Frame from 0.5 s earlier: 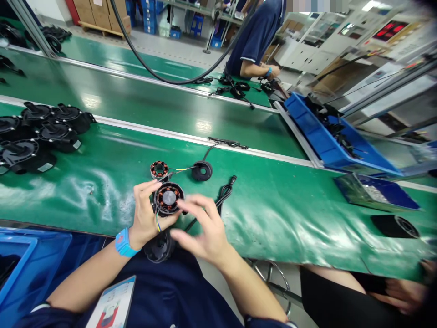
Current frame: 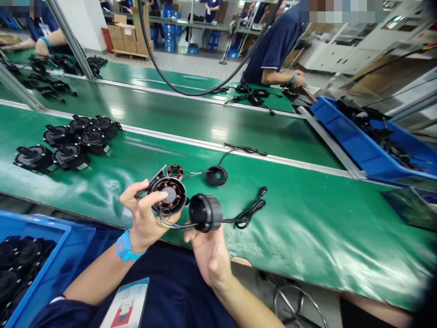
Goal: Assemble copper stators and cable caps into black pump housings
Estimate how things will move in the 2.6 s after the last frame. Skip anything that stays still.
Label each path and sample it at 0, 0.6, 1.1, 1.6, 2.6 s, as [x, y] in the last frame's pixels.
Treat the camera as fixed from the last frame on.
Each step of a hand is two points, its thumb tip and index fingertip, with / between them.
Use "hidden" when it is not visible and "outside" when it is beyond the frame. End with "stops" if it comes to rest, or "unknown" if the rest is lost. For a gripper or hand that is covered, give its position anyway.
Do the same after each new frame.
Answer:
black pump housing: [167, 195] [179, 218] [176, 217] [174, 215] [176, 212]
copper stator ring: [169, 195] [180, 216] hidden hidden hidden
black cap with cable: [206, 212] [198, 191] [183, 203] [178, 208] [172, 210]
left hand: [177, 200]/[163, 198] [183, 224]/[180, 222] [167, 226]/[171, 216] [148, 189]/[160, 171] [177, 228]/[176, 202]
right hand: [208, 262]/[210, 205] [191, 209]/[193, 171] [182, 222]/[177, 186] [182, 232]/[167, 191] [210, 219]/[216, 192]

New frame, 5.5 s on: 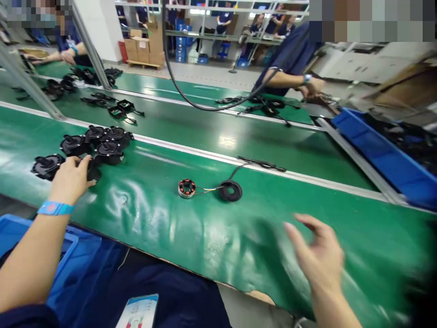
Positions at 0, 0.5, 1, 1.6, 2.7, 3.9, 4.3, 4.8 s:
black pump housing: [87, 169] [75, 181] [119, 203] [153, 203] [190, 220] [183, 207] [170, 192] [160, 204]
copper stator ring: [186, 189] [186, 189] [211, 203] [214, 205] [197, 224] [183, 207] [172, 193] [161, 205]
black cap with cable: [230, 191] [235, 241] [203, 265] [205, 268] [190, 269] [174, 246] [169, 234] [189, 228]
left hand: [99, 174]/[89, 158] [97, 187]/[102, 189] [145, 216]/[120, 187] [168, 215]/[144, 193] [198, 245]/[184, 202] [194, 224]/[174, 192] [185, 203]/[154, 182] [174, 206]/[155, 199]
right hand: [272, 222]/[281, 211] [219, 221]/[223, 226] [208, 213]/[202, 216] [219, 218]/[217, 226] [186, 241]/[194, 208] [177, 229]/[181, 200] [174, 288]/[158, 272] [180, 253]/[193, 221]

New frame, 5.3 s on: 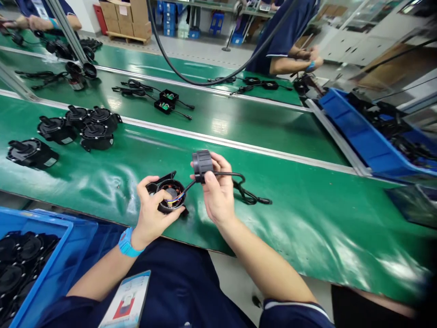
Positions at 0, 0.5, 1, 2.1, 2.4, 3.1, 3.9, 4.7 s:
black pump housing: [169, 196] [173, 200] [167, 204] [177, 203] [169, 197] [194, 192] [365, 195] [362, 194]
black cap with cable: [203, 166] [189, 169] [173, 185] [176, 198] [167, 194] [196, 186] [390, 192] [385, 190]
left hand: [179, 203]/[169, 202] [178, 212]/[171, 202] [165, 214]/[161, 202] [182, 204]/[188, 176] [181, 206]/[174, 178] [194, 201]/[196, 179] [214, 201]/[217, 180] [212, 201]/[215, 184]
right hand: [205, 177]/[211, 158] [180, 183]/[179, 152] [169, 202]/[165, 172] [177, 215]/[171, 169] [187, 210]/[188, 178] [215, 189]/[212, 184] [396, 201]/[375, 202] [403, 208]/[418, 212]

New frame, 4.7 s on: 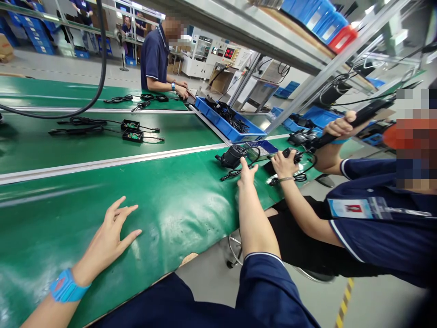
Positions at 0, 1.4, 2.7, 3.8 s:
right hand: [244, 159]/[249, 159] [228, 156]/[238, 152] [224, 159]/[234, 144] [221, 163]/[230, 153]

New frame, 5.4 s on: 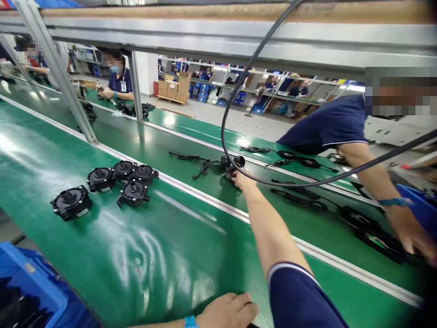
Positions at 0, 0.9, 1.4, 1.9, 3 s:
copper stator ring: hidden [176, 266] [180, 258] [207, 265] [207, 268]
copper stator ring: hidden [194, 300] [193, 287] [204, 301] [207, 302]
black cap with cable: hidden [204, 228] [223, 243] [270, 306] [270, 306]
black cap with cable: hidden [225, 249] [248, 275] outside outside
left hand: outside [185, 319]/[189, 291] [183, 310]/[184, 283] [190, 326]/[197, 289] [167, 310]/[169, 282]
right hand: [226, 169]/[229, 166] [228, 255]/[207, 215] [226, 262]/[213, 232] outside/[262, 270] outside

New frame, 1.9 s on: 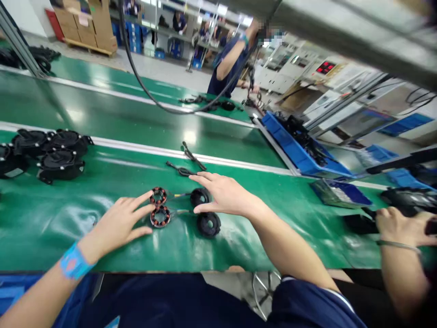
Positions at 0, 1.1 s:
left hand: [150, 232]/[153, 212] [136, 236]/[132, 220]
right hand: [193, 211]/[191, 179] outside

